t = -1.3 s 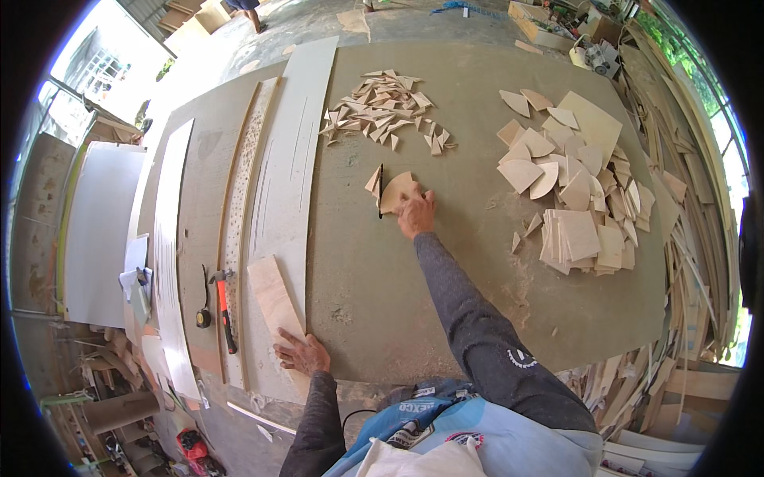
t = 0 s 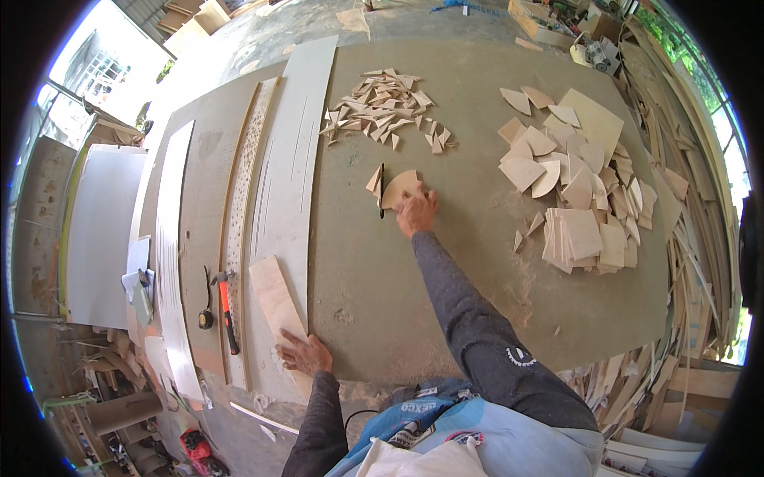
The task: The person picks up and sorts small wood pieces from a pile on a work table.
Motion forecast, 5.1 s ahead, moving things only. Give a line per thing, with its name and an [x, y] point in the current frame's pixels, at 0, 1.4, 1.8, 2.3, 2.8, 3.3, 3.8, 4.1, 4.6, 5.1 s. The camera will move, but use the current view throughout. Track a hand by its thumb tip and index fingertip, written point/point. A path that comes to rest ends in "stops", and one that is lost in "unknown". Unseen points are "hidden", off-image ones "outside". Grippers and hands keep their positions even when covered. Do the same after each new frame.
quarter-circle plywood piece: [400, 190] [415, 188] [424, 219] [426, 233] [455, 262] [452, 265] [454, 268] [455, 268] [449, 267] [567, 159]
long rectangular plywood board: [279, 310] [278, 311] [281, 311] [315, 307] [342, 276] [339, 229] [338, 160] [308, 167] [299, 245] [285, 306]
small triangular wood offcuts: [375, 184] [375, 184] [375, 184] [375, 184] [375, 184] [360, 180] hidden hidden hidden hidden
left hand: [311, 337]/[278, 330] [310, 337]/[278, 330] [312, 336]/[279, 329] [336, 342]/[308, 325] [360, 308]/[333, 283] [356, 260]/[330, 235] [350, 184]/[327, 173] [314, 190]/[298, 178] [311, 278]/[288, 261] [310, 338]/[281, 326]
right hand: [398, 208]/[401, 199] [414, 209]/[419, 198] [427, 212]/[441, 203] [424, 247]/[445, 227] [456, 276]/[469, 268] [456, 280]/[470, 271] [459, 283]/[471, 272] [459, 282]/[469, 273] [460, 267]/[460, 274] [502, 252]/[503, 247]

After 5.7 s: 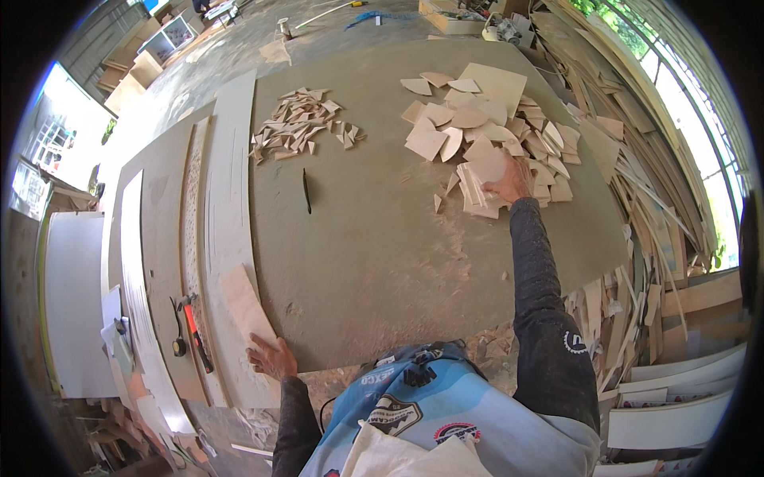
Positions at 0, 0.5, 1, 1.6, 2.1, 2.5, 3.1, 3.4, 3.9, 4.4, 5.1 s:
square plywood piece: [492, 171] [369, 268] [342, 255] [335, 231] [332, 219] stops
right hand: [485, 188]/[506, 149] [377, 251]/[384, 253] [362, 270]/[367, 255] [345, 249]/[341, 219] [342, 235]/[337, 208] stops

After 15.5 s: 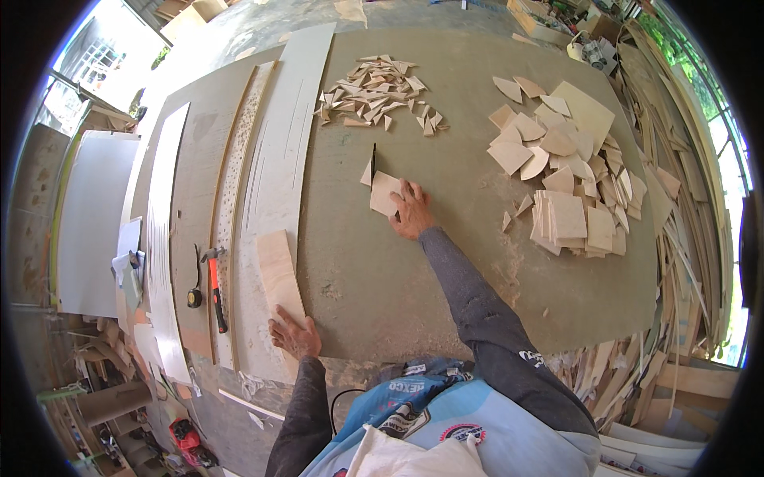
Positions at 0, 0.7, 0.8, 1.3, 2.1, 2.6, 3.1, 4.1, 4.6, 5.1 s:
right hand: [394, 217]/[394, 195] [393, 215]/[394, 193] [394, 218]/[394, 195] [390, 218]/[393, 192] [391, 207]/[394, 194] [390, 207]/[393, 194] [391, 208]/[392, 193] [391, 203]/[392, 190] stops

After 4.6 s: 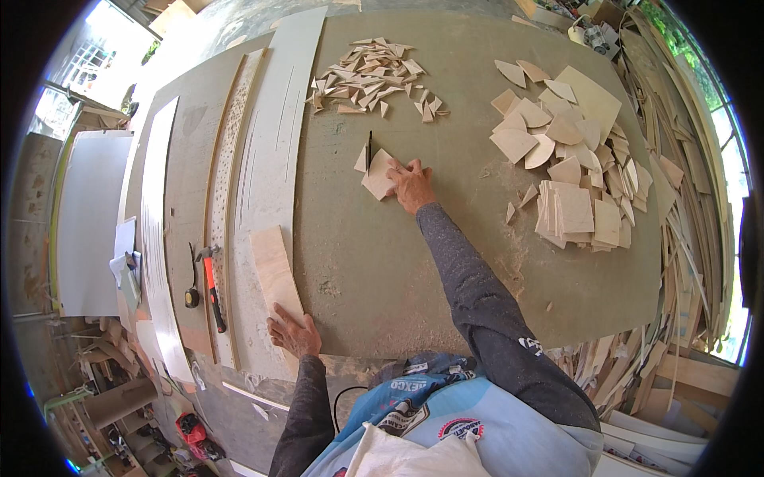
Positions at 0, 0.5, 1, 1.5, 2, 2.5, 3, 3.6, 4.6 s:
square plywood piece: [382, 175] [382, 174] [383, 169] [386, 160] [386, 172] [385, 175] [384, 176] [384, 173] [384, 170]
right hand: [390, 191]/[390, 179] [391, 188]/[390, 177] [392, 182]/[390, 172] [388, 178]/[391, 162] [388, 192]/[391, 176] [388, 193]/[391, 178] [387, 195]/[391, 180] [386, 192]/[390, 176] [386, 188]/[390, 174]

